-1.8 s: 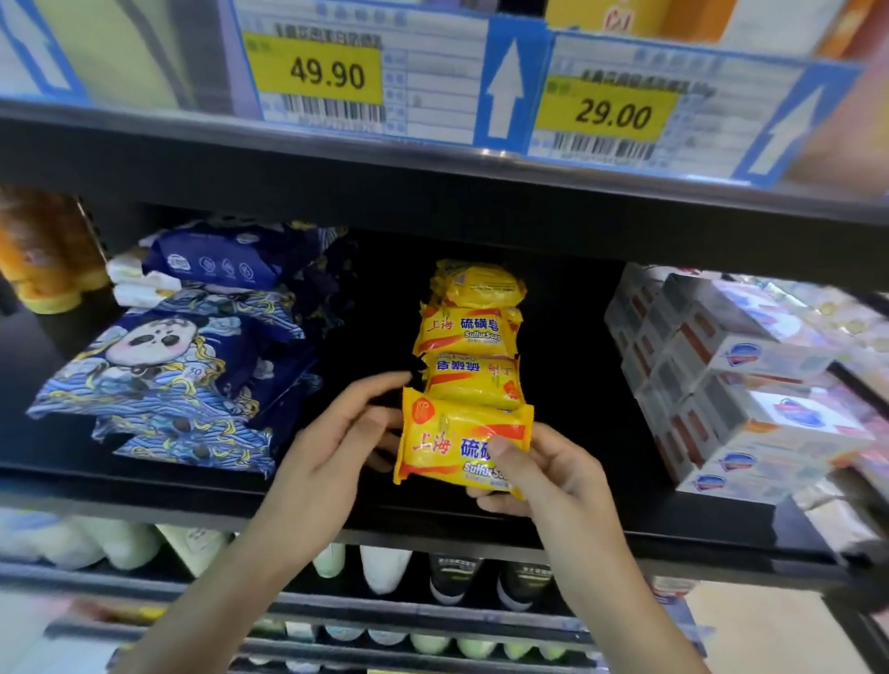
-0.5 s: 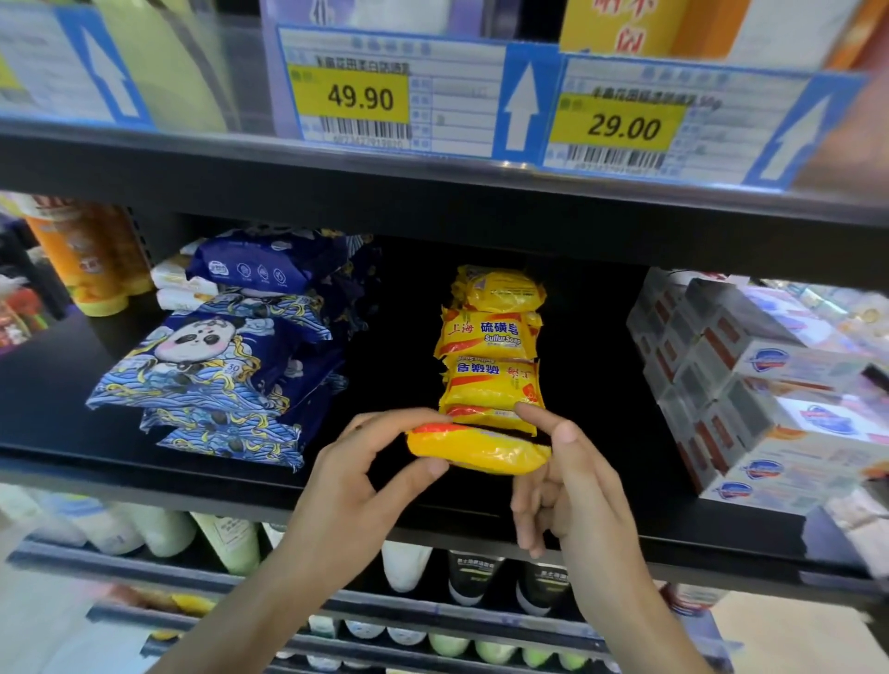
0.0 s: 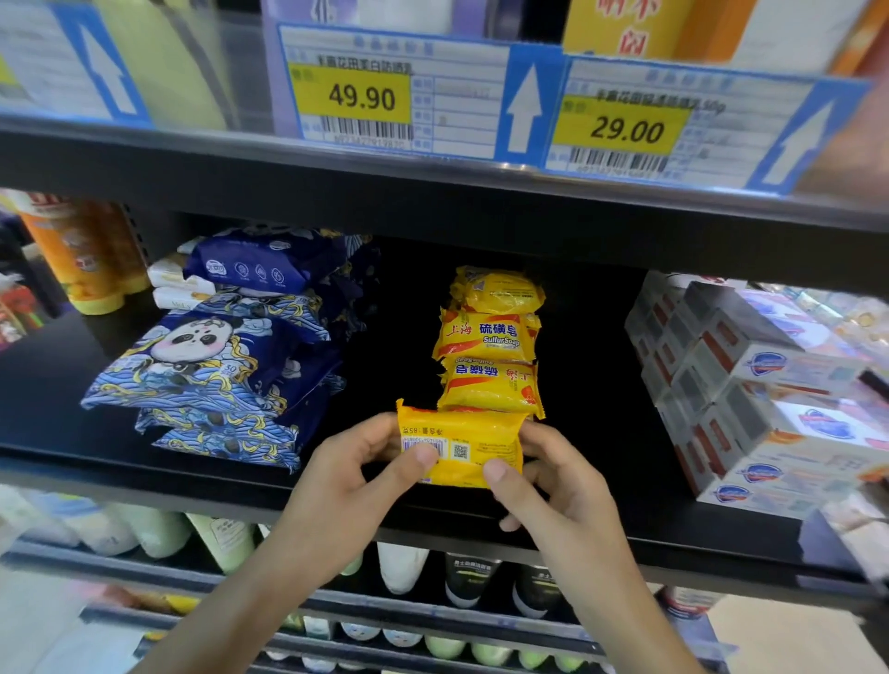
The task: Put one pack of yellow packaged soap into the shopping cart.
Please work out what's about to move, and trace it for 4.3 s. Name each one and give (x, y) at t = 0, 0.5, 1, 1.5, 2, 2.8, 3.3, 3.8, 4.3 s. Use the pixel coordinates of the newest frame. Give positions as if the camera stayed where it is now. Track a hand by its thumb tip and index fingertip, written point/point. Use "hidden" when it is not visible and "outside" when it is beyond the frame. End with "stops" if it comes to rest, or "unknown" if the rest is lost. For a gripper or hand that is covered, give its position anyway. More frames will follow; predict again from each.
yellow sulfur soap pack: (461, 446) (477, 450) (485, 451) (488, 460) (504, 456) (527, 453) (607, 354) (584, 356) (599, 368)
left hand: (433, 446)/(446, 429) (404, 426)/(430, 404) (432, 484)/(458, 411) (456, 479)/(467, 428) (463, 466)/(465, 426) (499, 421)/(503, 439) (422, 457)/(438, 440) stops
right hand: (488, 471)/(495, 423) (511, 456)/(500, 439) (516, 444)/(502, 427) (526, 440)/(527, 397) (552, 453)/(565, 396) (498, 489)/(496, 411) (607, 379)/(596, 342) (589, 381)/(580, 342) (536, 313)/(508, 268)

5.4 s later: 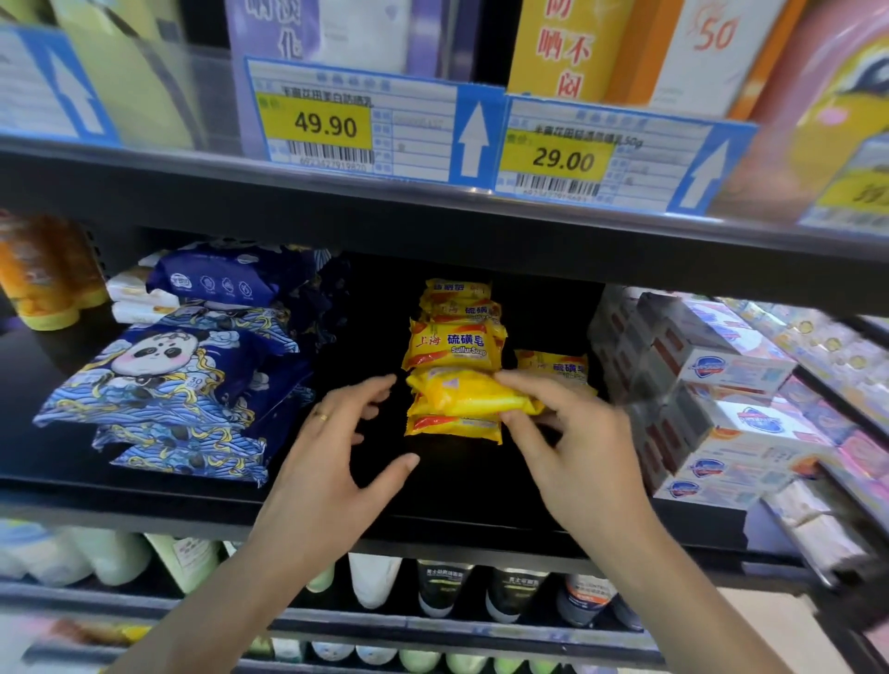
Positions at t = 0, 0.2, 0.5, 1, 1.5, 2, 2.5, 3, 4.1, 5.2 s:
yellow sulfur soap pack: (472, 393) (457, 437) (440, 464) (441, 444) (437, 450) (431, 447) (441, 442) (437, 450) (444, 456) (451, 462)
left hand: (411, 461)/(394, 380) (414, 473)/(417, 394) (398, 474)/(414, 429) (414, 464)/(421, 416) (412, 448)/(424, 429) (413, 421)/(424, 428) (357, 426)/(392, 399) (417, 481)/(428, 428) (416, 454)/(423, 448) (415, 488)/(430, 429)
right hand: (507, 414)/(499, 371) (486, 460)/(476, 415) (464, 495)/(463, 431) (461, 469)/(457, 434) (455, 468)/(451, 435) (449, 499)/(458, 415) (464, 476)/(468, 422) (468, 466)/(458, 424) (469, 458)/(455, 433) (485, 439)/(483, 401)

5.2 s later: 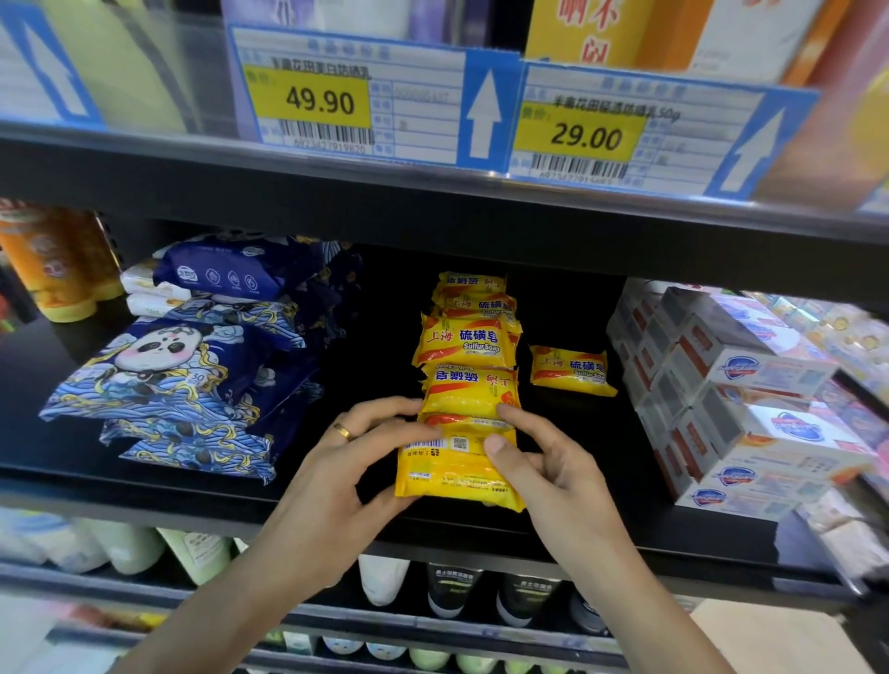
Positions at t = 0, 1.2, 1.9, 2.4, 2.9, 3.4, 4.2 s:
yellow sulfur soap pack: (460, 466) (435, 479) (458, 457) outside outside outside outside
left hand: (424, 490)/(440, 429) (422, 459)/(419, 468) (437, 442)/(453, 445) outside outside outside outside
right hand: (497, 441)/(496, 400) (439, 479)/(432, 440) (469, 456)/(472, 438) outside outside outside outside

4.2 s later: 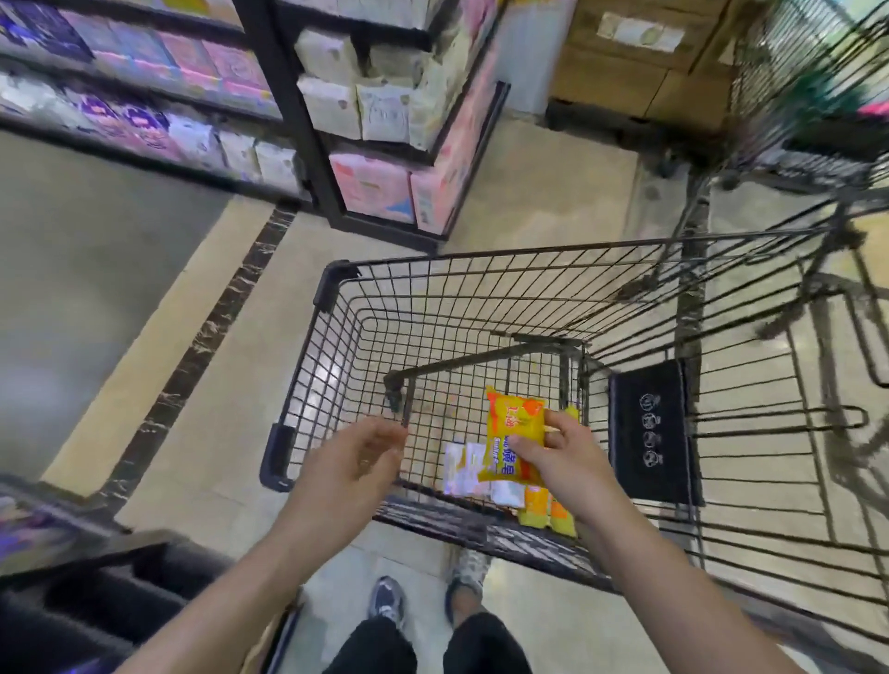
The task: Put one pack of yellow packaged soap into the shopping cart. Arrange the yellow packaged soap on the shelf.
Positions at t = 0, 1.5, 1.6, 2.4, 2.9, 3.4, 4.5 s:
yellow sulfur soap pack: (514, 438) (467, 400) hidden hidden hidden hidden hidden
left hand: (396, 448)/(410, 435) (318, 406)/(323, 391) (288, 406)/(297, 393) unknown
right hand: (507, 440)/(519, 421) (454, 405)/(450, 401) (430, 400)/(423, 398) unknown

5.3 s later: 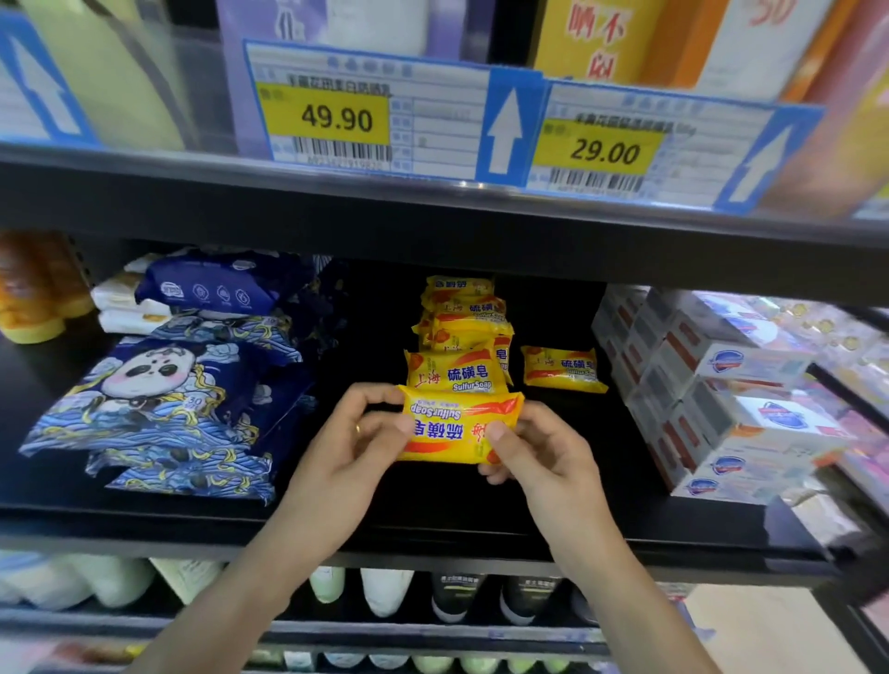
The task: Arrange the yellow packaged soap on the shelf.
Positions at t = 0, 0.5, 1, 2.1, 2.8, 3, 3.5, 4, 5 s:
yellow sulfur soap pack: (457, 425) (463, 424) (453, 434) (437, 429) (459, 425) (463, 426) (449, 447) (453, 446) (454, 434)
left hand: (407, 424)/(410, 404) (390, 445)/(404, 364) (425, 465)/(431, 405) (407, 427)/(414, 417) (380, 413)/(407, 378) (364, 459)/(415, 375) (412, 474)/(435, 395) (422, 475)/(444, 425) (430, 450)/(437, 419)
right hand: (494, 429)/(483, 419) (507, 419)/(491, 418) (499, 417)/(479, 434) (466, 456)/(474, 401) (490, 421)/(477, 423) (500, 417)/(479, 417) (487, 428)/(481, 395) (495, 420)/(483, 415) (478, 440)/(472, 415)

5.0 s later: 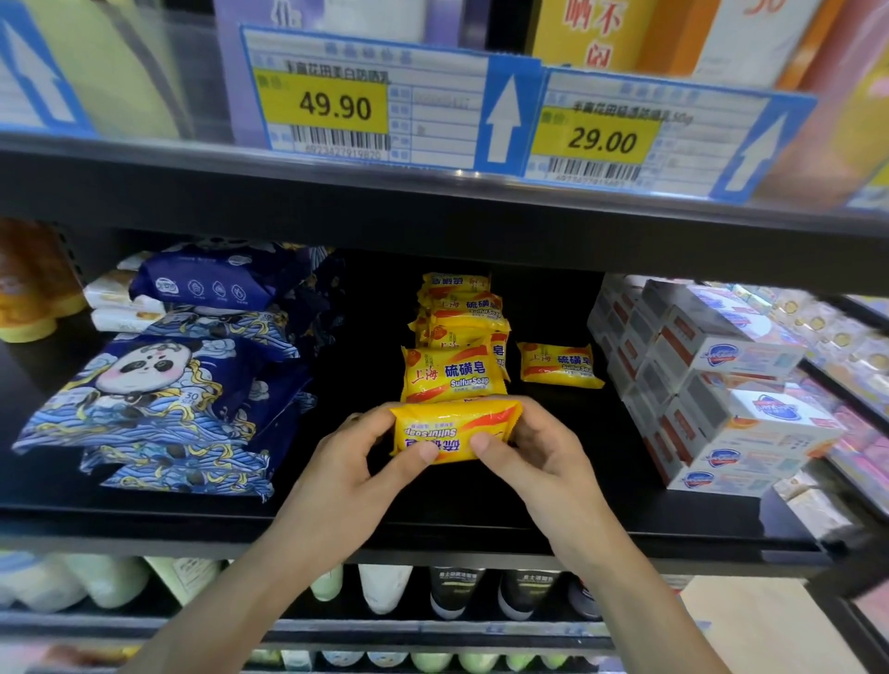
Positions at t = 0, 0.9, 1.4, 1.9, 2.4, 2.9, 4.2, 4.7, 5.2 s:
yellow sulfur soap pack: (453, 428) (442, 434) (561, 398) (561, 404) (576, 411) stops
yellow sulfur soap pack: (453, 372) (453, 372) (453, 372) (453, 372) (442, 379) (451, 420) (460, 435) (458, 443) (453, 425)
left hand: (429, 445)/(435, 414) (415, 419)/(431, 425) (419, 444)/(432, 429) (420, 452)/(429, 439) (393, 438)/(411, 425) (414, 421)/(420, 404) (412, 466)/(431, 402) (418, 466)/(436, 419) (429, 444)/(423, 408)
right hand: (477, 434)/(470, 409) (435, 477)/(434, 394) (559, 421)/(547, 361) (526, 394)/(514, 338) (445, 361)/(484, 335) (468, 433)/(479, 401) (491, 411)/(478, 412) (491, 422)/(483, 393) (504, 415)/(477, 402)

